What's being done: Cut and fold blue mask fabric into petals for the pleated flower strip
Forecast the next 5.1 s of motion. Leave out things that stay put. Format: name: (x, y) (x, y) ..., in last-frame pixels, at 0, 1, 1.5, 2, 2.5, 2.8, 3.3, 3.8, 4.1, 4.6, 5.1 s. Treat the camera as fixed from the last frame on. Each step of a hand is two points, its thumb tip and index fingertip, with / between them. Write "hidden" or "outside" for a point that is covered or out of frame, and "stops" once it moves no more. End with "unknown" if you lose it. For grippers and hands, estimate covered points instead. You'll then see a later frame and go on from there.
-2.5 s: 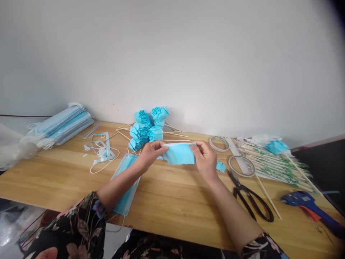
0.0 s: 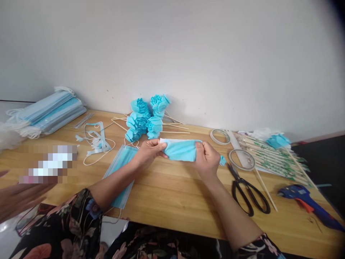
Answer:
blue mask fabric piece: (181, 150) (173, 145) (172, 151) (176, 157) (175, 160) (174, 160) (181, 151) (179, 154) (167, 174) (163, 196) (164, 193)
smartphone: (50, 164) (50, 164) (50, 164) (50, 164) (50, 164) (50, 164) (50, 164) (44, 171) (57, 152) (64, 142) (62, 142)
white mask fabric piece: (171, 141) (171, 182) stops
left hand: (167, 143)/(166, 148) (172, 150)/(178, 148) (171, 148)/(174, 148) (175, 155)/(179, 157) (175, 156)/(173, 159) (173, 155)/(171, 159) (107, 166)/(112, 146) (50, 178)/(16, 158) (60, 158)/(30, 141) (68, 147)/(48, 129) (69, 145)/(45, 130)
right hand: (198, 142)/(201, 155) (169, 159)/(165, 160) (175, 155)/(172, 157) (179, 150)/(177, 150) (177, 151)/(175, 148) (176, 153)/(176, 153) (185, 145)/(185, 145) (183, 148)/(183, 148) (169, 165)/(167, 168) (159, 189)/(159, 190) (163, 186)/(162, 187)

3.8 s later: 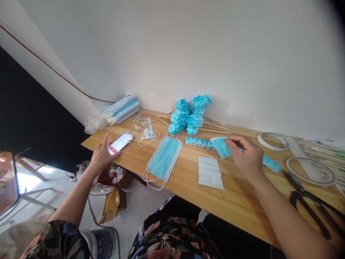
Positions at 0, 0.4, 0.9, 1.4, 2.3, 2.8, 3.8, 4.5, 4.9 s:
blue mask fabric piece: (221, 147) (211, 159) (205, 178) (207, 175) (205, 174) (205, 175) (206, 175) (210, 170) (211, 169)
smartphone: (119, 144) (126, 134) (126, 129) (126, 129) (123, 132) stops
pile of mask trimmings and ear loops: (147, 130) (147, 130) (147, 130) (147, 130) (150, 131) (155, 131) (156, 131) (157, 133) (151, 136)
left hand: (120, 150)/(107, 134) (126, 138)/(114, 124) (129, 133)/(120, 120) (130, 132)/(119, 120) (151, 131)/(149, 124) (150, 122)/(150, 118) (140, 130)/(135, 121) (157, 127)/(159, 126) (154, 130)/(155, 132)
right hand: (227, 141)/(226, 142) (213, 151)/(211, 154) (202, 170)/(201, 173) (206, 169)/(204, 171) (207, 166)/(204, 169) (207, 167)/(205, 170) (209, 166)/(207, 170) (213, 161)/(210, 165) (215, 161)/(210, 164)

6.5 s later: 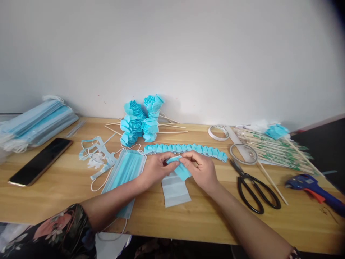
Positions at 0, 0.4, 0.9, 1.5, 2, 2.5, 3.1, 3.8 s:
blue mask fabric piece: (180, 167) (176, 160) (177, 166) (182, 158) (180, 158) (176, 159) (175, 174) (174, 173)
left hand: (179, 162)/(176, 165) (175, 156)/(171, 162) (176, 161)/(172, 166) (177, 156)/(173, 164) (175, 153)/(171, 155) (171, 149)/(169, 153) (170, 164)/(176, 167) (169, 179)/(166, 177)
right hand: (181, 158)/(181, 162) (186, 156)/(181, 160) (181, 159)/(182, 164) (190, 152)/(188, 156) (189, 153)/(188, 156) (184, 155)/(184, 160) (180, 185)/(178, 168) (183, 171)/(176, 156)

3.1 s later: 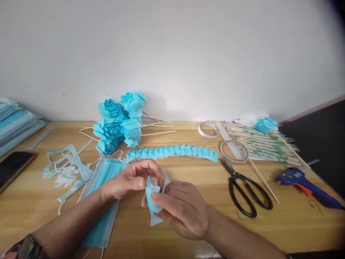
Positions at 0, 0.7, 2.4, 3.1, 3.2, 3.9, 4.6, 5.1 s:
blue mask fabric piece: (153, 196) (153, 194) (158, 159) (151, 163) stops
left hand: (146, 183)/(157, 181) (146, 201)/(146, 196) outside (149, 161)/(149, 162) (149, 160)/(149, 161) (151, 163)/(150, 162) (147, 161)/(146, 159) (149, 161)/(154, 159)
right hand: (160, 210)/(151, 195) (164, 188)/(152, 174) (160, 153)/(163, 156) (159, 157)/(158, 153) (159, 156)/(157, 148) (159, 156)/(162, 162) (160, 155)/(162, 161) (159, 156)/(159, 161)

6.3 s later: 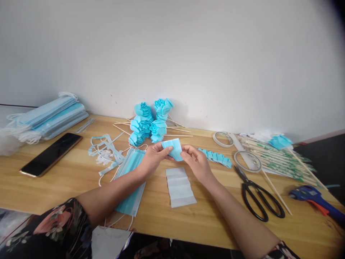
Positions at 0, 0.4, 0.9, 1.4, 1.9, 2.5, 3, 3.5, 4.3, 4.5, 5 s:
blue mask fabric piece: (173, 149) (173, 149) (178, 146) (177, 145) (177, 153) (179, 155) (181, 158) (180, 158) (176, 151) stops
left hand: (175, 147)/(175, 149) (174, 147)/(175, 149) (167, 140)/(165, 148) (177, 150)/(179, 151) (176, 150)/(174, 157) (176, 153)/(174, 158) (179, 158)/(176, 162) (179, 158)/(177, 160) (173, 145)/(169, 148) (175, 147)/(170, 148) (176, 151)/(174, 152)
right hand: (181, 152)/(179, 154) (180, 152)/(182, 158) (184, 149)/(184, 152) (178, 155)/(174, 151) (184, 148)/(185, 137) (180, 153)/(179, 140) (184, 150)/(182, 141) (183, 151)/(181, 144) (182, 153)/(181, 138) (183, 153)/(182, 138) (190, 149)/(184, 136)

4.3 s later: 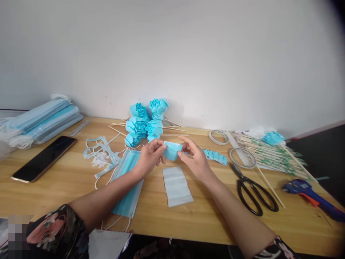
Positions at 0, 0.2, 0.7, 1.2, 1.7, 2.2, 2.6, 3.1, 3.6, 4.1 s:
blue mask fabric piece: (172, 150) (173, 149) (172, 150) (164, 143) (156, 134) (154, 130) (154, 131) (160, 133) (162, 136) (162, 137)
black-handled scissors: (251, 187) (251, 187) (251, 187) (246, 189) (254, 196) (184, 173) (176, 167) (182, 160) (187, 156) (187, 160)
left hand: (169, 145)/(165, 148) (171, 146)/(166, 148) (172, 150)/(171, 152) (166, 141)/(159, 149) (159, 132)/(155, 142) (153, 129)/(149, 140) (154, 129)/(154, 138) (156, 131)/(157, 139) (160, 135)/(160, 143) (162, 136)/(163, 145)
right hand: (179, 152)/(178, 137) (180, 152)/(178, 138) (186, 148)/(180, 135) (247, 188)/(242, 179) (249, 199)/(245, 179) (192, 169)/(167, 161) (179, 161)/(162, 159) (185, 148)/(167, 153) (193, 147)/(174, 153) (190, 150)/(173, 157)

